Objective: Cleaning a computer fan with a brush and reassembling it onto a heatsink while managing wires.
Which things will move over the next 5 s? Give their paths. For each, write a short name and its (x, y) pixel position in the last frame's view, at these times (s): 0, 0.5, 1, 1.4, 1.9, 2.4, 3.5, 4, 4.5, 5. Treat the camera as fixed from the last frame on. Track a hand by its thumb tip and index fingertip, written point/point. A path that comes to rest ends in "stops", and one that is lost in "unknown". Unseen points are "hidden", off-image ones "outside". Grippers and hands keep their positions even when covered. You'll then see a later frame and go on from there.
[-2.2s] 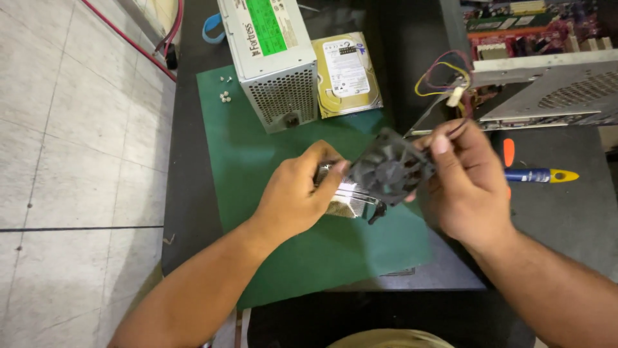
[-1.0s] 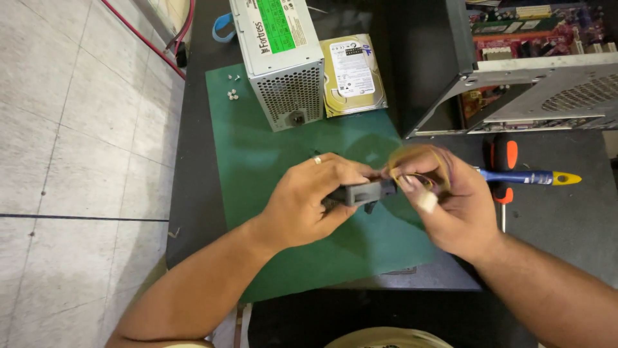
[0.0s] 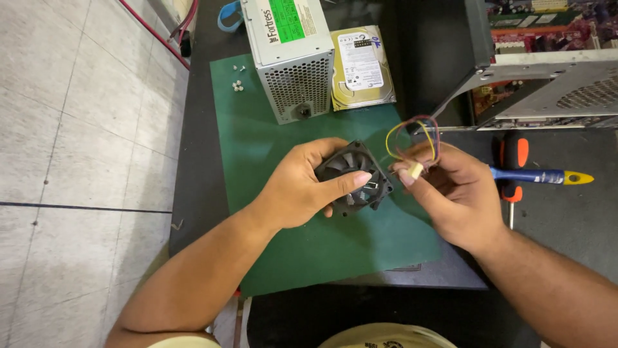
black computer fan with wires: (353, 178) (351, 178) (355, 181) (358, 190) (354, 181) (356, 178) (370, 200) (369, 199) (369, 195) (362, 188)
left hand: (366, 175)/(367, 166) (363, 174)/(363, 166) (366, 195)/(376, 176) (366, 196)/(368, 190) (369, 181)/(367, 190) (370, 174)/(371, 190) (369, 197)/(376, 202) (369, 192)/(379, 200) (362, 191)/(369, 189) (364, 185)/(368, 182)
right hand: (403, 175)/(400, 171) (405, 175)/(407, 169) (418, 187)/(415, 182) (423, 176)/(417, 175) (424, 195)/(416, 187) (403, 184)/(396, 186) (401, 196)/(414, 206) (398, 196)/(411, 205) (394, 197)/(409, 211) (394, 193)/(405, 198)

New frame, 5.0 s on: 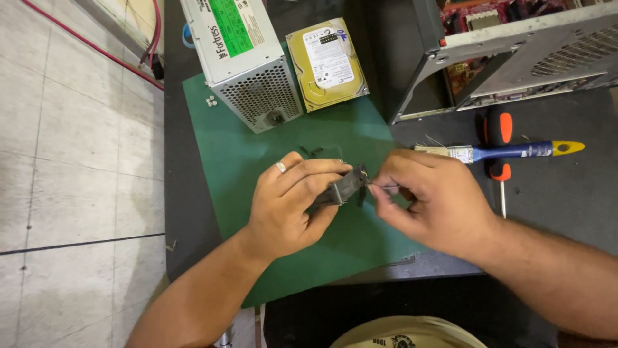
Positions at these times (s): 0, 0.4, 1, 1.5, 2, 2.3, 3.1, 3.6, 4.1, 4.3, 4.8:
black computer fan with wires: (338, 189) (337, 184) (327, 183) (323, 179) (335, 189) (331, 183) (342, 185) (335, 180) (334, 188) (335, 191) (327, 176)
left hand: (338, 187)/(341, 184) (344, 188)/(342, 175) (340, 182)/(331, 173) (333, 181)/(331, 174) (337, 194)/(337, 191) (345, 189)/(348, 193) (338, 190)/(341, 182) (340, 187)/(336, 173) (333, 194)/(332, 179) (335, 197)/(333, 184) (335, 183)/(326, 168)
right hand: (373, 189)/(384, 193) (374, 189)/(385, 193) (374, 187)/(375, 187) (380, 177)/(377, 174) (377, 178)/(370, 171) (372, 184)/(374, 181) (373, 179)/(381, 178) (364, 184)/(376, 185) (366, 183)/(370, 177) (364, 187)/(367, 183) (365, 184)/(366, 177)

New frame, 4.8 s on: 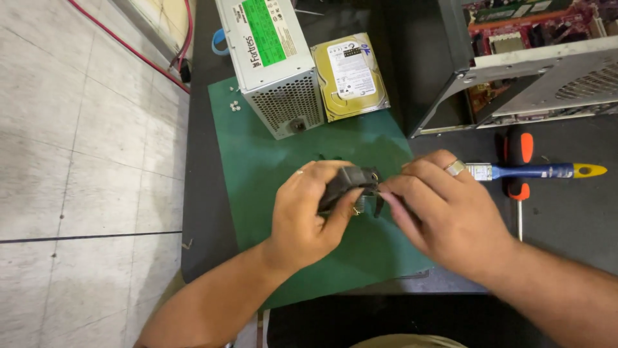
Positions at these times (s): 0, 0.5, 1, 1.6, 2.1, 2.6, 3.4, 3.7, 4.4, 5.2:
black computer fan with wires: (348, 185) (339, 179) (344, 186) (351, 192) (343, 181) (348, 184) (343, 183) (347, 172) (351, 190) (358, 172)
left hand: (355, 192)/(347, 177) (352, 185)/(350, 172) (356, 194)/(357, 176) (360, 197)/(360, 183) (344, 179)/(342, 166) (352, 188)/(356, 173) (349, 187)/(349, 168) (351, 182)/(349, 156) (346, 174)/(354, 154) (342, 222)/(338, 165)
right hand: (385, 195)/(386, 188) (394, 197)/(397, 188) (387, 206)/(386, 186) (380, 217)/(388, 197) (380, 207)/(389, 180) (383, 201)/(392, 184) (395, 192)/(404, 190) (399, 177)/(394, 160) (382, 195)/(382, 197) (395, 190)/(400, 166)

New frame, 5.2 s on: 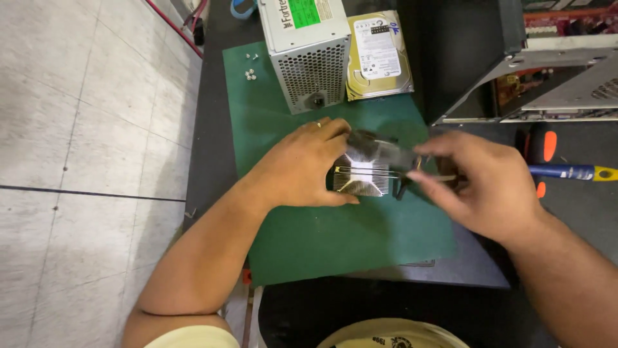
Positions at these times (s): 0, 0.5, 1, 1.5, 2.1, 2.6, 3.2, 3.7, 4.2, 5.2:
black computer fan with wires: (379, 155) (378, 159) (369, 159) (369, 174) (371, 173) (380, 166) (389, 169) (388, 156) (398, 157) (397, 161)
left hand: (355, 205)/(357, 146) (364, 204)/(361, 137) (368, 207)/(365, 115) (367, 210)/(368, 144) (376, 207)/(367, 143) (378, 177)/(371, 132) (394, 179)/(379, 137) (391, 171)/(377, 135) (376, 146)/(388, 146) (382, 159)/(385, 148)
right hand: (415, 176)/(424, 152) (406, 185)/(411, 166) (402, 153)/(398, 151) (405, 153)/(406, 156) (402, 145)/(407, 162) (413, 155)/(424, 163) (425, 161)/(440, 172) (417, 158)/(423, 158) (431, 159)/(435, 168) (428, 157)/(435, 167)

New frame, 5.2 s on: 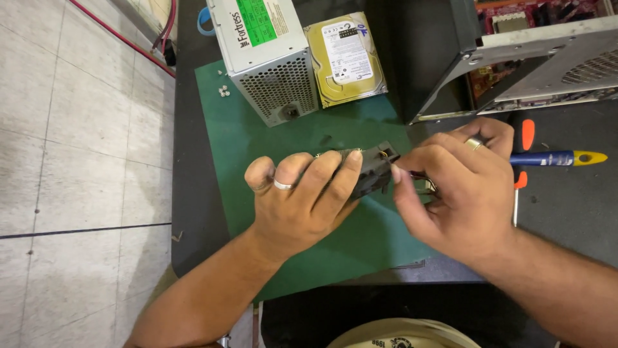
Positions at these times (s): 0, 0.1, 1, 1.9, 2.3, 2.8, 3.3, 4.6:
black computer fan with wires: (367, 170) (366, 170) (370, 174) (365, 173) (367, 178) (360, 190) (353, 185) (337, 210)
left hand: (353, 169)/(353, 159) (358, 175)/(352, 159) (358, 175)/(357, 164) (343, 165)/(353, 162) (350, 177)/(353, 168) (386, 218)/(364, 176) (355, 202)/(380, 148) (329, 200)/(346, 197)
right hand: (397, 164)/(405, 173) (396, 165)/(407, 175) (396, 173)/(402, 177) (391, 166)/(394, 166) (392, 168)/(397, 174) (390, 181)/(392, 176) (388, 184)/(399, 184) (373, 197)/(376, 197)

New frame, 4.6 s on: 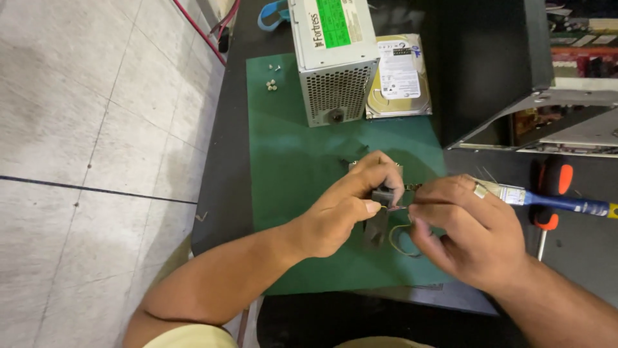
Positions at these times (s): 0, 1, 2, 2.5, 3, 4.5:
black computer fan with wires: (378, 217) (382, 221) (389, 227) (387, 225) (385, 230) (389, 229)
left hand: (376, 205)/(390, 205) (381, 213)/(393, 204) (389, 220)/(399, 207) (387, 218)/(395, 206) (387, 221)/(396, 210) (391, 214)/(397, 204)
right hand: (414, 211)/(418, 210) (404, 214)/(402, 209) (403, 218)/(408, 217) (406, 217)/(403, 214) stops

